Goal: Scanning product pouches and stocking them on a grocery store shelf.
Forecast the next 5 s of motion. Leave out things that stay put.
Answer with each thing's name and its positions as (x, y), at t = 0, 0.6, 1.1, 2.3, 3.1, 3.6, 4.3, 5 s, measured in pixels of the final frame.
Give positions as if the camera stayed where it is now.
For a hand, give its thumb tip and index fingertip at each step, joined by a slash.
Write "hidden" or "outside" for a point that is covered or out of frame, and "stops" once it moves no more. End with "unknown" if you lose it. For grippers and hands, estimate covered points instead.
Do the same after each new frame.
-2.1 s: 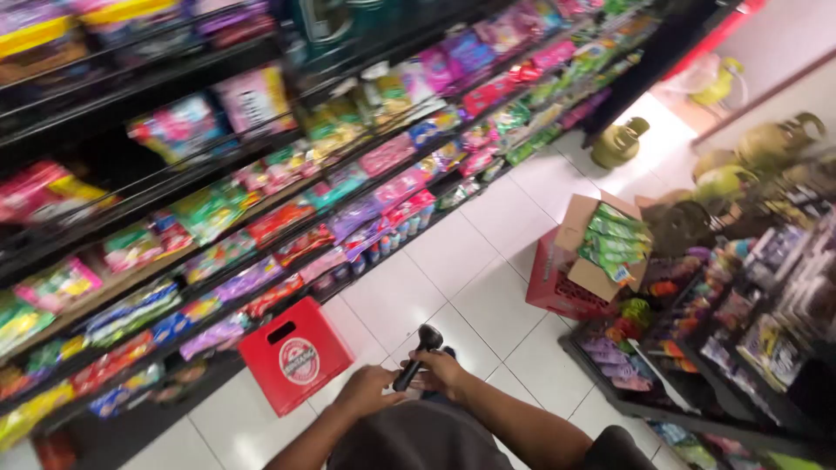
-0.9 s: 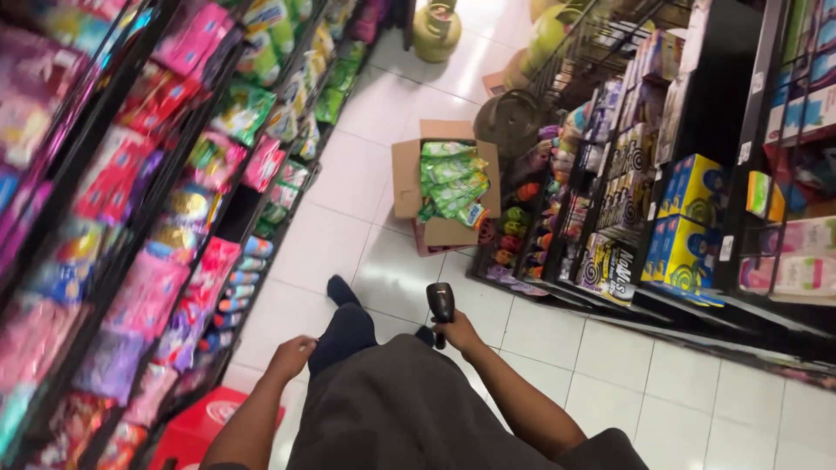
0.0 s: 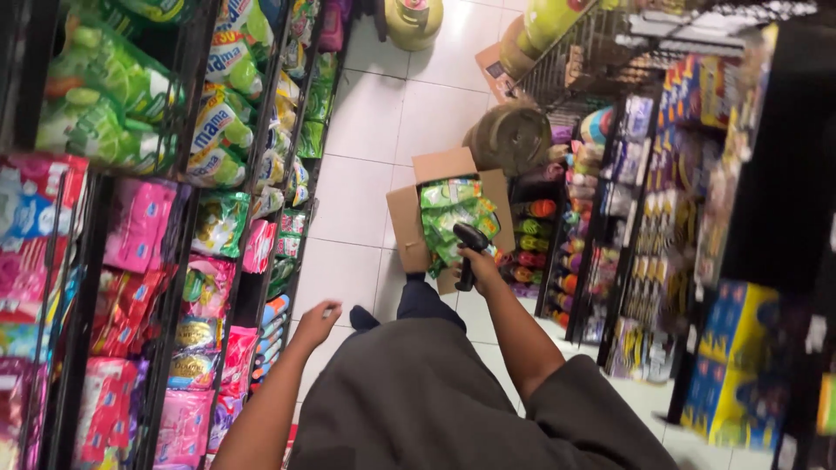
black handheld barcode scanner: (470, 248) (465, 205) (460, 197) (251, 439) (257, 445) outside (248, 455) (119, 164)
green Ekonomi soap pouch: (452, 230) (445, 231) (439, 212) outside (92, 431) (104, 415) (90, 416) (57, 348)
left hand: (341, 309)/(338, 303) (343, 322)/(338, 319) (327, 324)/(324, 320) outside/(167, 447) (178, 460)/(157, 424) (182, 442)/(157, 414) (172, 441)/(145, 411) (149, 370)/(118, 324)
right hand: (459, 249)/(458, 244) (458, 199)/(459, 202) (453, 195)/(451, 193) outside/(209, 463) outside outside outside (143, 234)/(119, 197)

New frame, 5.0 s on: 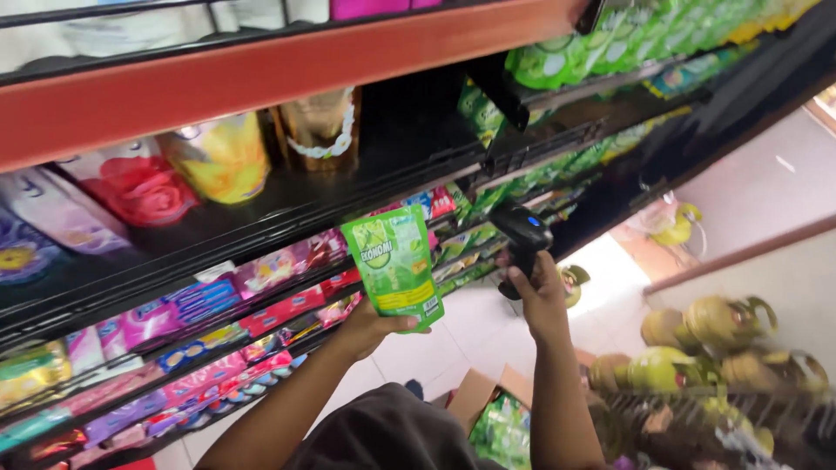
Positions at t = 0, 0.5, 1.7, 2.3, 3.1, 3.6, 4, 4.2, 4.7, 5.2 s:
black handheld barcode scanner: (521, 239) (567, 127) stops
green Ekonomi soap pouch: (395, 268) (415, 241) (623, 204) (830, 134) outside outside outside outside outside outside
left hand: (415, 322)/(416, 286) (439, 287)/(428, 256) (576, 259)/(582, 199) (594, 214)/(620, 202) (767, 109)/(785, 108) outside outside outside outside outside
right hand: (510, 271)/(514, 249) (576, 148)/(589, 124) (572, 263)/(591, 237) (766, 164)/(815, 146) outside outside outside outside outside outside

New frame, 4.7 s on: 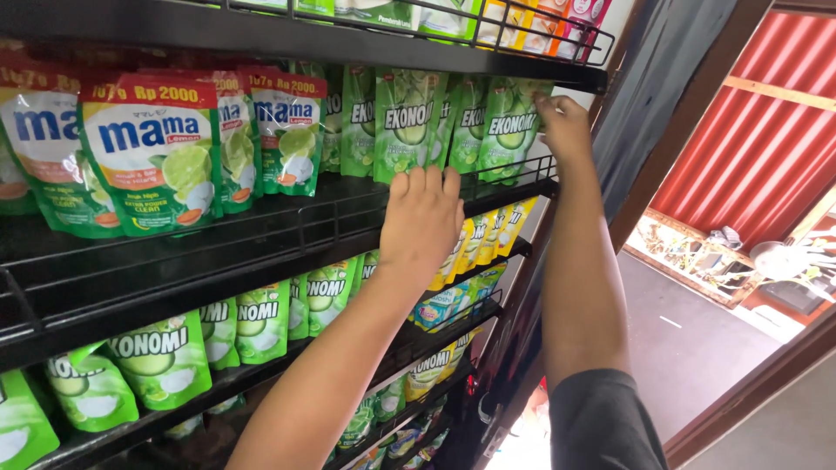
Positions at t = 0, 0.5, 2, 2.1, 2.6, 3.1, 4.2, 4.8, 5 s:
green Ekonomi soap pouch: (512, 129) (531, 128) (538, 128) (537, 127) (531, 129) hidden hidden hidden hidden
left hand: (458, 205)/(447, 175) (456, 202)/(442, 174) (456, 205)/(445, 172) (457, 205)/(444, 173) (487, 465)/(496, 448) outside outside outside outside
right hand: (538, 97)/(534, 107) (553, 133)/(549, 136) (557, 131)/(550, 134) (559, 132)/(554, 133) (544, 198)/(554, 184) outside outside outside outside

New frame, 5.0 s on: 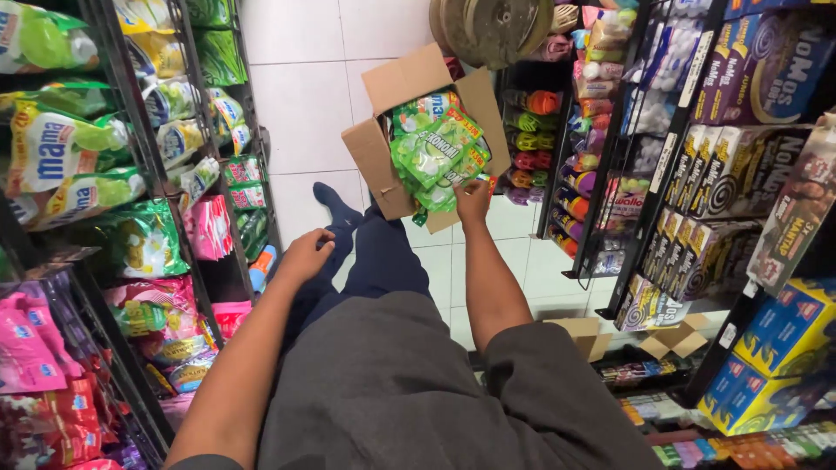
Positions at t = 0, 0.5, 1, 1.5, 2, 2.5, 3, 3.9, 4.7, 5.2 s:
black handheld barcode scanner: hidden hidden hidden hidden hidden hidden outside (212, 342) outside hidden
green Ekonomi soap pouch: (452, 184) (450, 196) (395, 237) (219, 244) (143, 295) outside outside outside outside (44, 317)
left hand: (333, 244)/(330, 237) (334, 244)/(333, 237) (371, 274)/(368, 218) (276, 314)/(251, 240) (194, 306)/(202, 252) (67, 289)/(95, 242) (34, 252)/(26, 201) (39, 333)/(7, 277) (42, 282)/(25, 232) (84, 313)/(69, 265)
right hand: (453, 184)/(468, 182) (452, 205)/(454, 206) (418, 235)/(413, 220) (300, 282)/(309, 269) (194, 317)/(198, 291) (26, 393)/outside unknown

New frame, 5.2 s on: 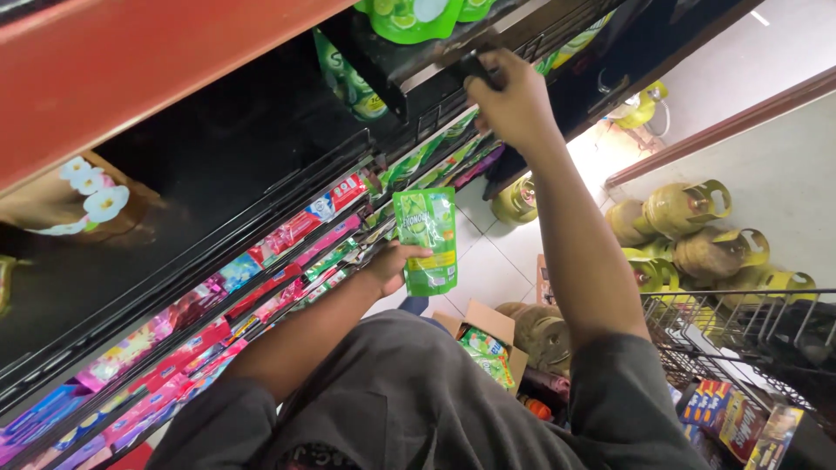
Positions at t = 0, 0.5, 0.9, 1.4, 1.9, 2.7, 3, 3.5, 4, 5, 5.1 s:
green Ekonomi soap pouch: (427, 240) (421, 260) (409, 268) (417, 264) (416, 258) (425, 255) (459, 237) (436, 254) (454, 250) outside outside
left hand: (428, 253)/(439, 236) (421, 278)/(433, 262) (407, 286)/(419, 272) (414, 280)/(424, 270) (416, 275)/(424, 260) (424, 272)/(431, 259) (453, 258)/(461, 245) (431, 271)/(439, 256) (449, 270)/(458, 263) (686, 23)/outside outside

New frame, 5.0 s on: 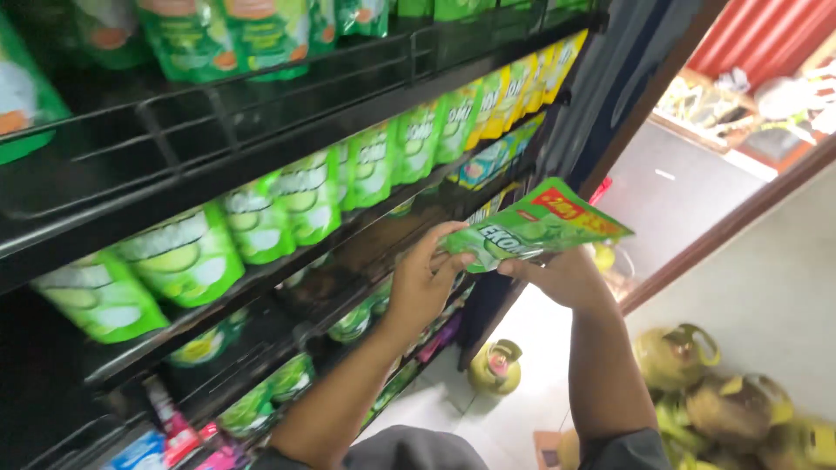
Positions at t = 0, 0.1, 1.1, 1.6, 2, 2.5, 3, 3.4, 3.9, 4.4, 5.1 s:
green Ekonomi soap pouch: (533, 228) (559, 209) outside outside outside outside outside hidden hidden hidden hidden
left hand: (474, 259)/(468, 225) (491, 227)/(486, 200) (522, 64)/outside (517, 63)/outside (517, 66)/outside (520, 65)/outside (537, 292)/(539, 284) (409, 449)/(420, 436) outside outside outside
right hand: (503, 261)/(508, 224) (520, 238)/(520, 202) outside outside outside outside (600, 30)/(604, 27) (466, 339)/(465, 337) outside outside outside

